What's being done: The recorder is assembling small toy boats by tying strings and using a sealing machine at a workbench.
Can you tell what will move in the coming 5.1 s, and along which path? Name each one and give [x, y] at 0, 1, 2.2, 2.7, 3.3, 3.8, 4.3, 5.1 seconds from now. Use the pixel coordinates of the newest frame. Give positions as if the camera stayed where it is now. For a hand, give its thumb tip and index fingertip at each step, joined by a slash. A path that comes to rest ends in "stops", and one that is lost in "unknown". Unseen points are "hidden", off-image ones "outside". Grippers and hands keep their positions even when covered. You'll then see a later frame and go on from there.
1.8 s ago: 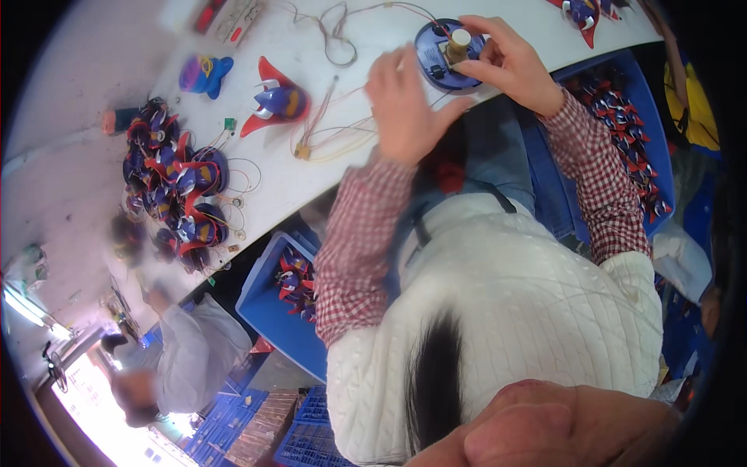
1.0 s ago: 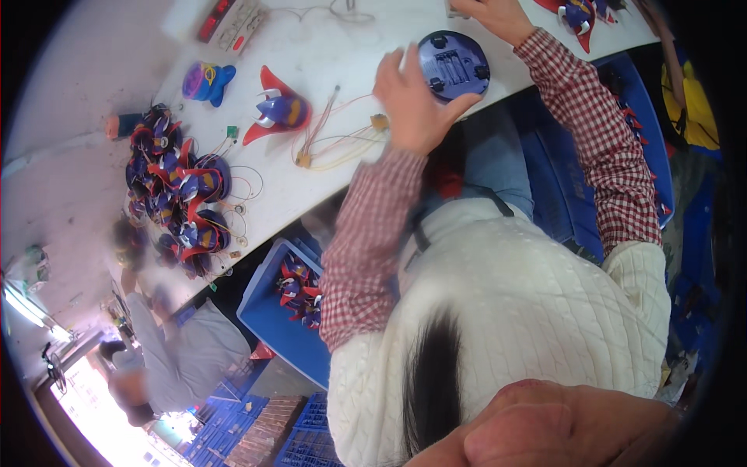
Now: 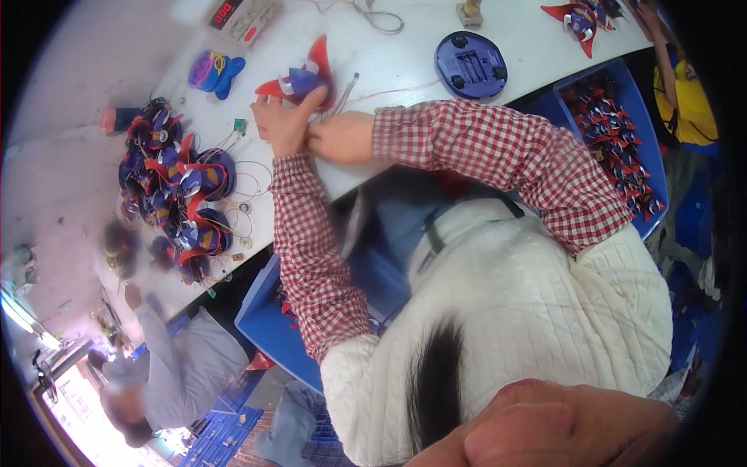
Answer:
round blue toy base: [470, 65] [470, 65] [195, 274] hidden hidden hidden hidden hidden
purple toy head with red horns: [305, 84] [386, 47] [188, 282] [124, 215] [136, 160] hidden hidden hidden
wire harness with circuit boards: [320, 126] [436, 49] hidden hidden hidden hidden hidden hidden
purple toy head with red horns: [580, 22] [580, 22] [580, 22] [580, 22] [580, 22] [579, 18] [560, 77] [549, 70]
left hand: [319, 89]/[285, 96] [373, 55]/[365, 44] [190, 283]/[180, 266] [126, 205]/[122, 200] [138, 186]/[134, 188] [585, 50]/outside [560, 103]/[550, 52] [544, 102]/[530, 41]
right hand: [322, 148]/[313, 144] [439, 53]/[442, 48] [405, 123]/[387, 101] [403, 142]/[403, 124] [500, 54]/[506, 39] outside outside outside

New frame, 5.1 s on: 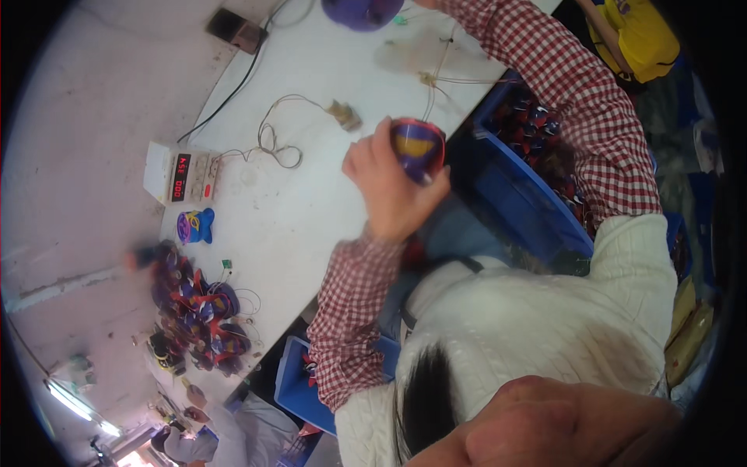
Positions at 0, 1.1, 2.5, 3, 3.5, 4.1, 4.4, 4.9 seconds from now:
wooden-handled power test plug: [343, 114] [343, 114] [364, 150] [371, 162] [364, 148] [358, 164] stops
round blue toy base: [362, 9] hidden [368, 156] [366, 158] [366, 165] stops
purple toy head with red horns: [417, 148] hidden [242, 241] stops
wire harness with circuit boards: [428, 79] [285, 241] stops
left hand: [434, 174]/[390, 127] [264, 265]/[253, 233] [343, 158]/[342, 141] [342, 154]/[345, 141] [337, 160]/[335, 152] [339, 238]/[333, 230] [348, 238]/[339, 227] [339, 244]/[326, 232]
right hand: outside [360, 147]/[350, 131] [376, 149]/[359, 144] [382, 161]/[363, 157] [370, 157]/[357, 147] [368, 196]/[358, 194] [363, 203]/[353, 201] [355, 211]/[345, 210]

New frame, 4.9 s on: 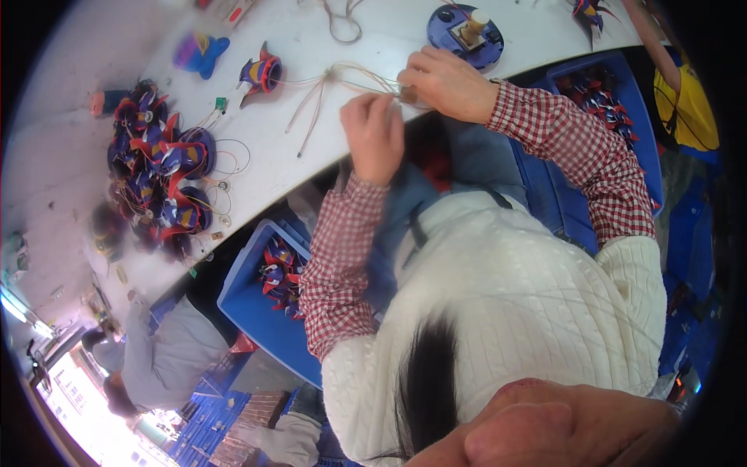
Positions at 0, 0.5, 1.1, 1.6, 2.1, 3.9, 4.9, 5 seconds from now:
wire harness with circuit boards: [331, 74] [334, 71] [333, 74] [326, 76] [326, 75] [322, 90] stops
left hand: [390, 111]/[383, 90] [329, 78]/[321, 67] [333, 80]/[326, 73] [397, 131]/[387, 114] [404, 106]/[393, 95] [400, 99]/[405, 93] stops
right hand: [422, 83]/[412, 78] [440, 79]/[432, 70] [429, 81]/[422, 72] [421, 77]/[413, 68] [414, 76]/[407, 66] [418, 102]/[409, 95] stops

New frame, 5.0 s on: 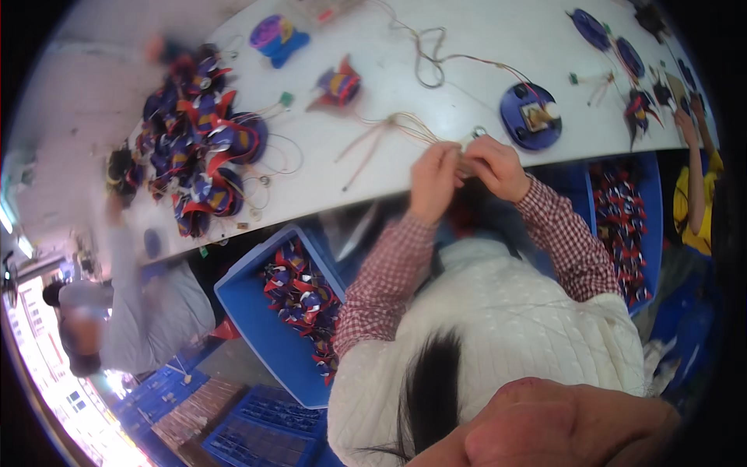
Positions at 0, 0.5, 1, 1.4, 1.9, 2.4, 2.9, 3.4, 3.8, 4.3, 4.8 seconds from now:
wooden-handled power test plug: [539, 116] [539, 116] [540, 109] [553, 64] [533, 60] [546, 66] stops
round blue toy base: [530, 116] [530, 116] [527, 116] [529, 113] [541, 115] [541, 115] [541, 115] [554, 107] [554, 115] [528, 149] [280, 277]
purple toy head with red horns: [340, 86] [340, 86] [340, 86] [340, 86] [337, 86] [344, 79] [455, 87] [529, 93] [540, 92] [499, 112] [246, 294]
wire harness with circuit boards: [392, 120] [392, 121] [392, 121] [392, 121] [392, 121] [385, 121] [497, 117] [525, 147] [525, 139] hidden hidden
left hand: [454, 156]/[460, 151] [439, 167]/[420, 145] [531, 151]/[507, 86] [528, 148]/[502, 87] [342, 83]/[293, 97] [348, 77]/[316, 81] [457, 117]/[445, 77] [533, 127]/[517, 94] [545, 123]/[528, 88] [512, 145]/[482, 97] [277, 292]/[238, 262]
right hand: [474, 163]/[468, 157] [530, 162]/[536, 144] [525, 115]/[528, 105] [542, 62]/[545, 59] [518, 57]/[527, 37] [381, 120]/[392, 109] [498, 109]/[494, 100] [553, 95]/[553, 87] [557, 94]/[559, 85] [534, 112]/[533, 102] [443, 170]/[430, 146]

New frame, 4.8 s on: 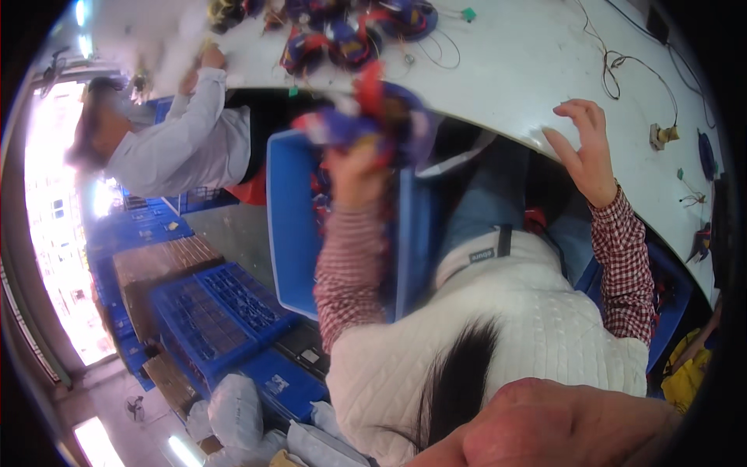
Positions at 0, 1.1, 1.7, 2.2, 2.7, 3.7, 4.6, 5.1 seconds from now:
purple toy head with red horns: [354, 123] outside hidden hidden hidden hidden hidden hidden
round blue toy base: [706, 154] [706, 154] [706, 154] [706, 154] [684, 149] [693, 188] [579, 121] [577, 113]
purple toy head with red horns: [702, 242] [702, 242] [702, 242] [705, 227] [666, 229] [630, 201] [489, 66] [488, 50]
wire harness with circuit boards: [699, 198] [699, 198] [699, 198] [699, 198] [683, 196] [654, 173] [586, 133] [521, 108]
left hand: [377, 142]/[354, 100] outside [582, 131]/[597, 125] [667, 239]/[689, 236] [649, 233]/[671, 227] [613, 200]/[639, 190] [503, 84]/[476, 48] [507, 71]/[468, 39]
right hand: [557, 136]/[560, 113] [558, 150]/[563, 131] [646, 194]/[656, 191] [710, 241]/[713, 234] [680, 137]/[692, 122] [713, 204]/[702, 173] [588, 97]/[578, 92] [637, 124]/[647, 115]

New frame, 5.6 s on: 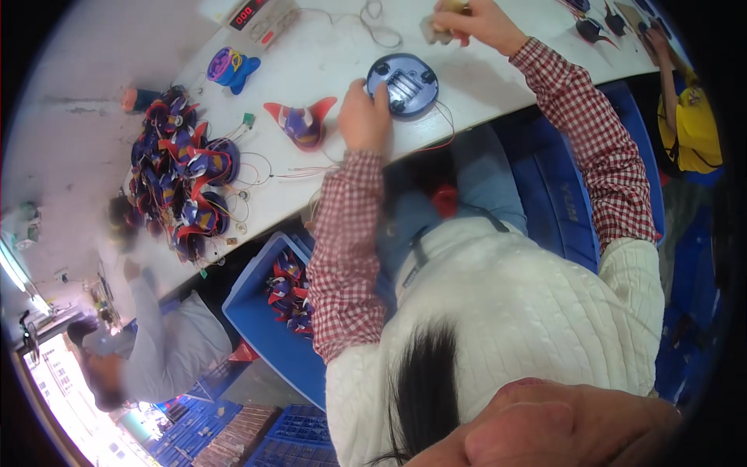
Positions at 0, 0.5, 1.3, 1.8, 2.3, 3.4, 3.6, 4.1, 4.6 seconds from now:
wooden-handled power test plug: [444, 21] [423, 69] [421, 77] [416, 82] stops
wire harness with circuit boards: [313, 173] [313, 173] [313, 173] [313, 173] [334, 171] [353, 156] [356, 154] [360, 138] [356, 135]
left hand: [382, 92]/[365, 85] [384, 87]/[375, 81] [386, 91]/[380, 84] [343, 211]/[333, 203] [316, 225]/[312, 216] [349, 226]/[351, 221] [353, 224]/[353, 218] [358, 224]/[353, 213] [374, 220]/[372, 206]
right hand: [436, 28]/[437, 25] [416, 76]/[411, 63] [414, 88]/[412, 77] [415, 149]/[403, 121] [360, 160]/[365, 151] [404, 226]/[393, 200] [404, 198]/[397, 170] [405, 214]/[397, 210] [412, 214]/[402, 209]

